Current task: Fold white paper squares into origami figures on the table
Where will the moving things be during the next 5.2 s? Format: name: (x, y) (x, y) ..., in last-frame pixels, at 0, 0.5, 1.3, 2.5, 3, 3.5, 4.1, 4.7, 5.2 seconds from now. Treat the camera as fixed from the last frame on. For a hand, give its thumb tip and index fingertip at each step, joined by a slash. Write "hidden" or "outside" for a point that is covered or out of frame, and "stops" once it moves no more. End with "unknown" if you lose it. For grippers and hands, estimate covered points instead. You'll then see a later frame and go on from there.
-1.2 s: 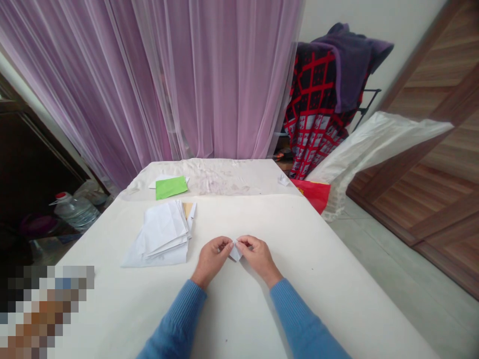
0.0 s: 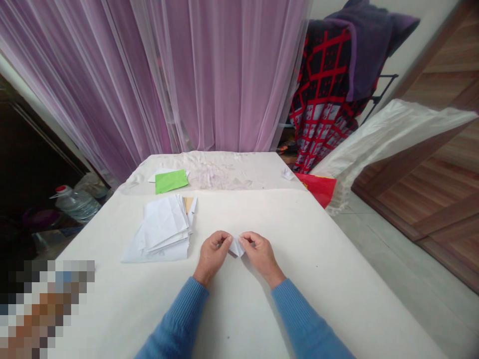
left hand: (230, 238)/(230, 243) (225, 235)/(226, 240) (218, 239)/(221, 242) (230, 242)/(225, 239) (226, 242)/(224, 238) (224, 242)/(223, 237) (227, 246)/(233, 241) (227, 243)/(236, 242) (233, 243)/(232, 233)
right hand: (240, 238)/(238, 243) (245, 235)/(242, 239) (256, 235)/(253, 238) (242, 242)/(246, 243) (242, 242)/(245, 242) (251, 242)/(247, 243) (254, 236)/(250, 229) (246, 242)/(242, 241) (244, 241)/(239, 247)

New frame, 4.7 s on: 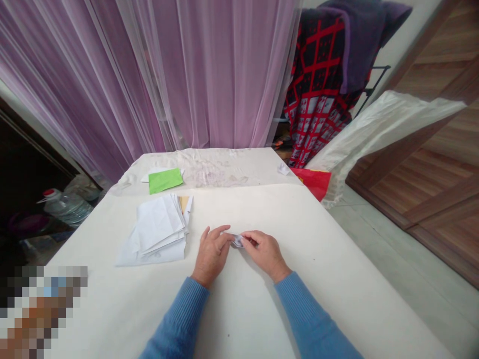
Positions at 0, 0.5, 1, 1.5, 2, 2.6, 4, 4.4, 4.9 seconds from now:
small folded white origami paper: (235, 240) (234, 239) (235, 249) (232, 249) (233, 247) (231, 244) (231, 239) (232, 238) (233, 229)
left hand: (225, 242)/(233, 240) (231, 241)/(229, 231) (233, 239)/(228, 248) (230, 235)/(229, 236) (230, 235)/(227, 240) (226, 233)/(222, 233) (109, 330)/(106, 346) (136, 313)/(130, 319) unknown
right hand: (243, 240)/(239, 239) (241, 239)/(236, 244) (236, 246)/(243, 256) (235, 250)/(245, 258) (235, 255)/(244, 262) (235, 253)/(238, 256) (235, 250)/(241, 255) (235, 248)/(240, 252) (237, 235)/(238, 240)

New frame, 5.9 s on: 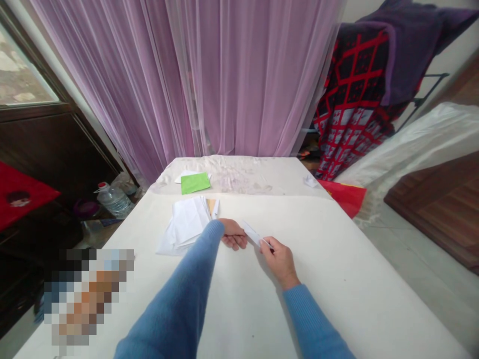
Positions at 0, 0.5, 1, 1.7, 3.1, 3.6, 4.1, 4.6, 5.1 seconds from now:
small folded white origami paper: (253, 234) (258, 234) (254, 239) (253, 239) (254, 240) (254, 241) (254, 238) (264, 237) (266, 236)
thick stack of white papers with writing: hidden hidden hidden hidden (110, 310) (110, 310) (110, 310) (110, 310) outside
left hand: (251, 237)/(245, 246) (250, 233)/(246, 242) (249, 238)/(247, 242) (248, 236)/(247, 242) (249, 236)/(246, 243) (247, 236)/(244, 240) (247, 230)/(242, 235) (227, 259)/(228, 256) (151, 304)/(165, 278)
right hand: (261, 241)/(260, 248) (265, 239)/(263, 240) (261, 242)/(258, 245) (261, 242)/(258, 244) (261, 242)/(257, 244) (261, 242)/(259, 244) (263, 243)/(261, 243) (272, 241)/(270, 240) (274, 240)/(272, 238)

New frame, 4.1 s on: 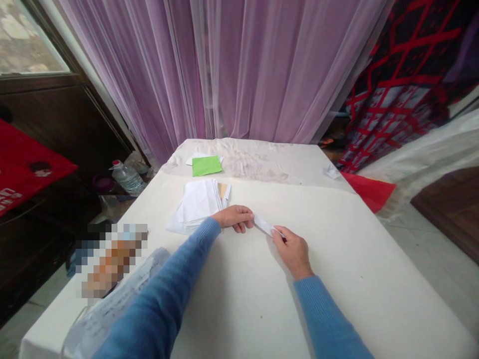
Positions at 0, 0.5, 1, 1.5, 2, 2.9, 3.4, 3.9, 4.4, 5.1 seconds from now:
small folded white origami paper: (264, 225) (275, 225) (276, 223) (282, 221) (284, 228) (281, 234) (285, 236) (289, 237) (292, 239) (292, 239)
thick stack of white papers with writing: (116, 304) (116, 304) (132, 322) (134, 321) (136, 316) (193, 269) (238, 255) (249, 257) (249, 264) (255, 269)
single white paper sheet: hidden hidden hidden hidden hidden (130, 337) (130, 337) (126, 332) (107, 351) (256, 262)
left hand: (258, 217)/(252, 222) (238, 243)/(238, 240) (163, 276)/(175, 255) (162, 273)/(169, 265) (160, 274)/(170, 264) (193, 232)/(199, 221) (225, 225)/(224, 214) (160, 278)/(155, 262) (162, 271)/(151, 263) (233, 219)/(233, 219)
right hand: (273, 231)/(270, 231) (283, 230)/(280, 229) (285, 230)/(282, 227) (291, 231)/(289, 228) (293, 238)/(289, 234) (276, 238)/(281, 218) (252, 244)/(250, 236) (261, 242)/(257, 239) (259, 250)/(255, 245) (271, 242)/(254, 245)

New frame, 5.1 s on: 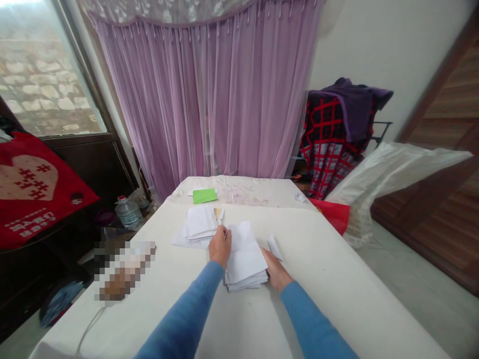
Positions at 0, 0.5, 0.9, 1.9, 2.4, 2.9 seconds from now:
thick stack of white papers with writing: (244, 258) (250, 253) (242, 241) (245, 245) (223, 231) (230, 201)
left hand: (228, 232)/(228, 233) (239, 239)/(225, 213) (232, 239)/(230, 238) (235, 251)/(235, 243) (214, 220)/(210, 221) (196, 219)/(189, 225)
right hand: (255, 242)/(245, 250) (261, 253)/(248, 245) (260, 238)/(259, 220) (261, 250)/(255, 238) (236, 240)/(232, 236) (229, 213)/(230, 212)

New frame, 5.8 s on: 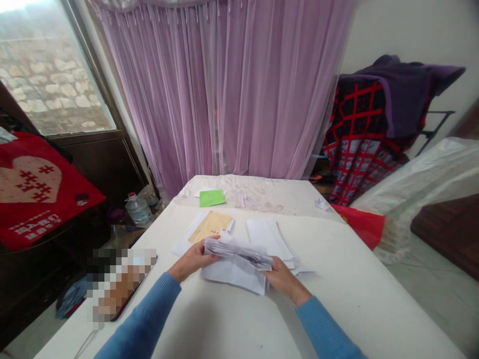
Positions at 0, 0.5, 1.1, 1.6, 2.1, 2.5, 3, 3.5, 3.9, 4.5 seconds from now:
thick stack of white papers with writing: (237, 264) (227, 277) (230, 281) (226, 280) (228, 277) (225, 276) (222, 278) (221, 279) (225, 278) (227, 277)
left hand: (221, 259)/(219, 236) (211, 260)/(212, 257) (228, 292)/(232, 265) (238, 307)/(231, 263) (238, 305)/(230, 262) (233, 295)/(232, 262) (219, 277)/(218, 257) (215, 283)/(204, 260) (214, 282)/(204, 258) (219, 285)/(218, 266)
right hand: (253, 268)/(246, 266) (245, 274)/(237, 270) (246, 264)/(248, 256) (246, 273)/(251, 261) (250, 296)/(253, 267) (226, 261)/(225, 244) (223, 271)/(223, 254) (235, 276)/(236, 259) (272, 242)/(284, 237) (274, 247)/(282, 238)

